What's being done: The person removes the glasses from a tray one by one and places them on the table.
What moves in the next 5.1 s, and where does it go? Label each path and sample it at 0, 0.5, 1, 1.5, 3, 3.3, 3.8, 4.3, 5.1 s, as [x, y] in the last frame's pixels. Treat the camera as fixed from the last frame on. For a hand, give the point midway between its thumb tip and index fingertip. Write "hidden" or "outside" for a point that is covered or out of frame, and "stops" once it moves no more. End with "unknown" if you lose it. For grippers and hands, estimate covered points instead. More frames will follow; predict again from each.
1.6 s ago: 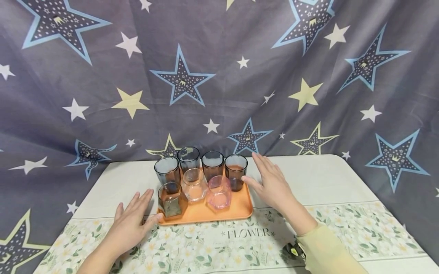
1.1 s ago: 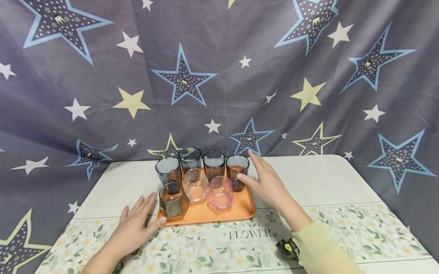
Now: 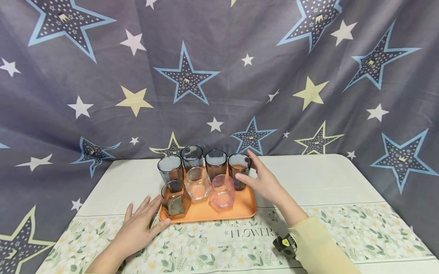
tall smoky blue glass: [239, 171] [239, 171] [239, 172] [239, 172] [261, 159] [266, 160] stops
right hand: [238, 161] [237, 162] [236, 162] [235, 163] [257, 151] [263, 151] [267, 152] stops

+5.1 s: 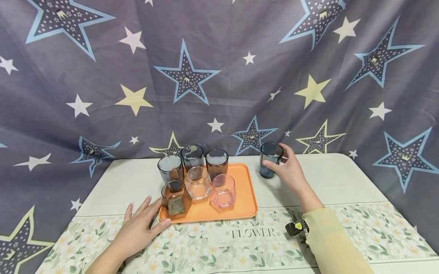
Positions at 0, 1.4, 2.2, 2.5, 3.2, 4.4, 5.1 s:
tall smoky blue glass: [217, 164] [217, 164] [217, 164] [218, 164] [220, 160] [244, 148] [289, 157]
right hand: [268, 151] [219, 145] [212, 157] [212, 158] [213, 156] [240, 140] [285, 146]

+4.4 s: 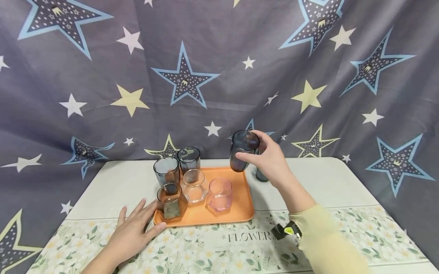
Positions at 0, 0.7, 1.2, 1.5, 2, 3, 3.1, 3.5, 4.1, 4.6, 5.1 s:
tall smoky blue glass: [243, 151] [287, 161] [295, 163] [296, 164] [290, 165] stops
right hand: [238, 143] [282, 149] [291, 153] [293, 154] [288, 156] [288, 153] [289, 149] [261, 140] [215, 144] [201, 145] [192, 148]

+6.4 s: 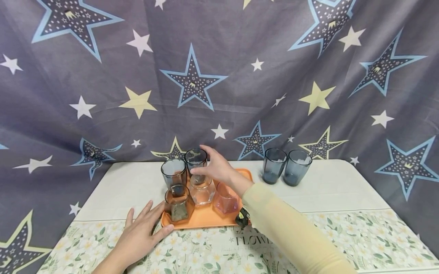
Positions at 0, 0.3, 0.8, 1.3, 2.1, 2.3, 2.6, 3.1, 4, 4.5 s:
tall smoky blue glass: [196, 164] [196, 164] [197, 164] [198, 164] [209, 151] [216, 148] [228, 146] [249, 148] [280, 164] [296, 173]
right hand: [192, 157] [192, 156] [191, 156] [192, 157] [204, 143] [212, 140] [224, 137] [245, 138] [276, 153] [290, 160]

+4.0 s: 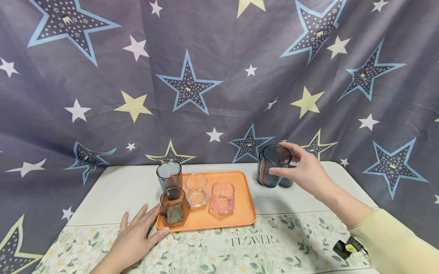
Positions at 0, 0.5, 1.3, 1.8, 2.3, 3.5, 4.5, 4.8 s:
tall smoky blue glass: [274, 165] [289, 173] [309, 176] [317, 173] [316, 170] [311, 168] stops
right hand: [269, 155] [282, 161] [304, 164] [314, 161] [313, 159] [309, 158] [309, 150] [301, 144]

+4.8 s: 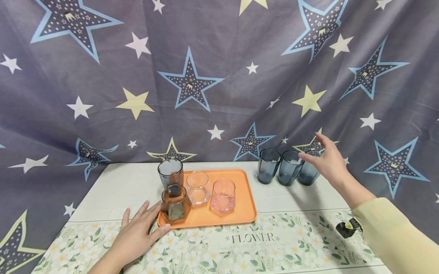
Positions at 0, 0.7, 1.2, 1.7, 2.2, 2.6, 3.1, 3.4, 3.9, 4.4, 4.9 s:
tall smoky blue glass: [171, 175] [171, 175] [171, 175] [171, 175] [171, 175] [171, 175] [172, 175] [173, 173] [176, 157] [202, 146] [241, 147]
right hand: [302, 142] [245, 139] [205, 145] [179, 157] [169, 162] [167, 165] [166, 167] [167, 164] [172, 146] [199, 134] [238, 135]

